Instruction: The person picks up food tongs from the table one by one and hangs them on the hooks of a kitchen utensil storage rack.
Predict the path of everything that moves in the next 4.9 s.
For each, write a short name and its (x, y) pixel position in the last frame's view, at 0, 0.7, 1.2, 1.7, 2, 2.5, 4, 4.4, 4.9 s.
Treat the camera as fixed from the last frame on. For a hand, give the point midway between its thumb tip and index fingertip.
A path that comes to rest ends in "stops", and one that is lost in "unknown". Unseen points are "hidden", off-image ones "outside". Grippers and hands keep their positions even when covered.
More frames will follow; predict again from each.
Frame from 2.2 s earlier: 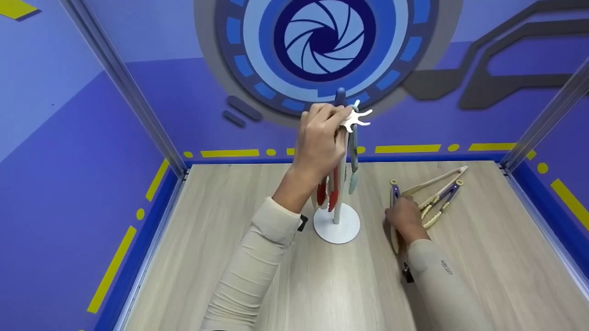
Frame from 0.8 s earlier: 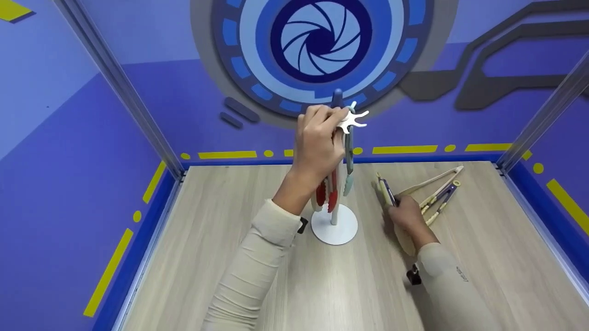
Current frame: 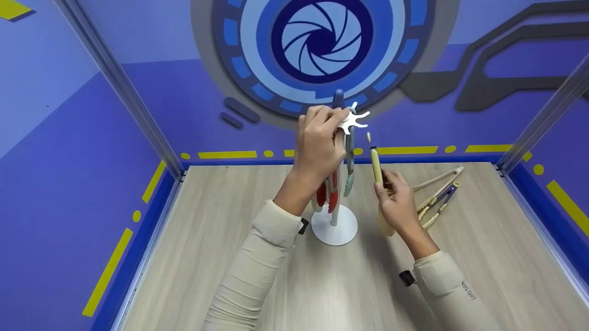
yellow silicone-tipped steel tongs: (380, 187) (377, 178) (378, 170) (376, 169) (376, 169) (378, 168) (361, 168) (357, 167) (356, 168)
right hand: (380, 179) (377, 170) (378, 164) (376, 162) (376, 161) (378, 161) (358, 166) (355, 165) (354, 165)

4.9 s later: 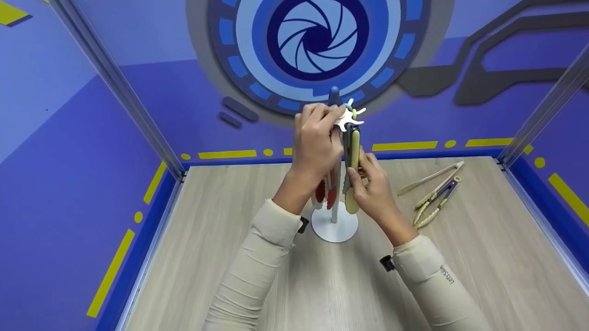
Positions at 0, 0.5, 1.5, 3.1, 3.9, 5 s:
right hand: (351, 162) (351, 162) (375, 173) (439, 207) (443, 205) (437, 209)

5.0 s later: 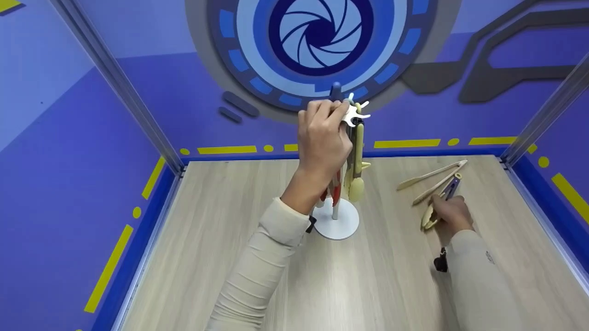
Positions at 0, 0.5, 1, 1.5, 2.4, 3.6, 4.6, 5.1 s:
yellow silicone-tipped steel tongs: (443, 201) (445, 201) (448, 202) (433, 186) (393, 174) (378, 169) (368, 169) (361, 168)
right hand: (439, 208) (440, 206) (448, 205) (431, 191) (392, 185) (377, 179) (367, 177) (359, 174)

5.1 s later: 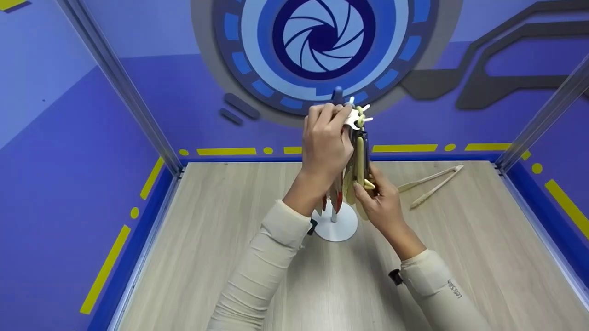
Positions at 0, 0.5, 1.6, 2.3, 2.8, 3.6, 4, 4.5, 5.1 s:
cream plastic tongs: (433, 184) (433, 184) (433, 184) (433, 184) (433, 184) (434, 183) (434, 183) (435, 184) (420, 189)
left hand: (350, 116) (353, 119) (357, 128) stops
right hand: (360, 177) (361, 175) (359, 173) (359, 176) (386, 173) (405, 187) (404, 186) (409, 189) (406, 204)

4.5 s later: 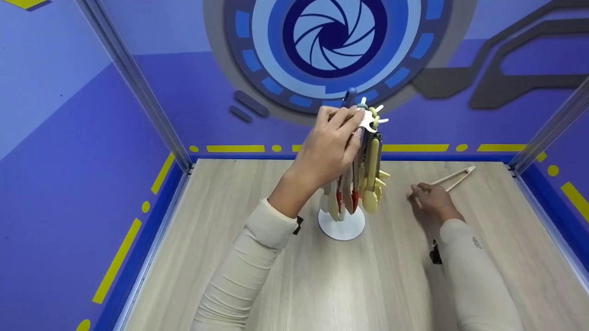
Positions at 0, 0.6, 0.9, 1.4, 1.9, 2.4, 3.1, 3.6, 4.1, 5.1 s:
cream plastic tongs: (445, 185) (429, 189) (421, 195) (412, 202) (411, 202) (411, 202) (410, 202) (410, 202) (410, 203) (413, 192)
right hand: (418, 189) (415, 204) (412, 214) (415, 211) (409, 208) (409, 206) (409, 207) (411, 206) (412, 206) (411, 197)

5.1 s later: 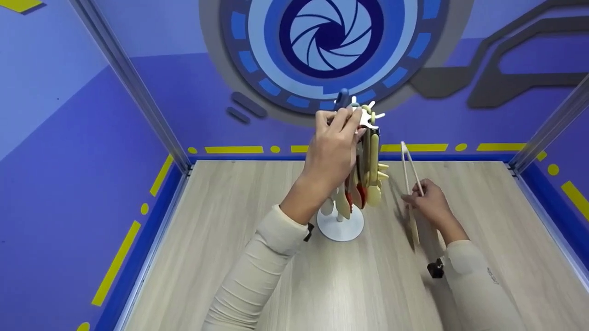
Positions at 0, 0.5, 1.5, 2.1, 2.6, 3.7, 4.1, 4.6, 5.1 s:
cream plastic tongs: (411, 192) (412, 178) (402, 174) (392, 174) (385, 174) (371, 171) (364, 168) stops
right hand: (410, 198) (407, 188) (392, 188) (386, 186) (381, 186) (363, 181) (357, 178) (354, 179) (359, 180)

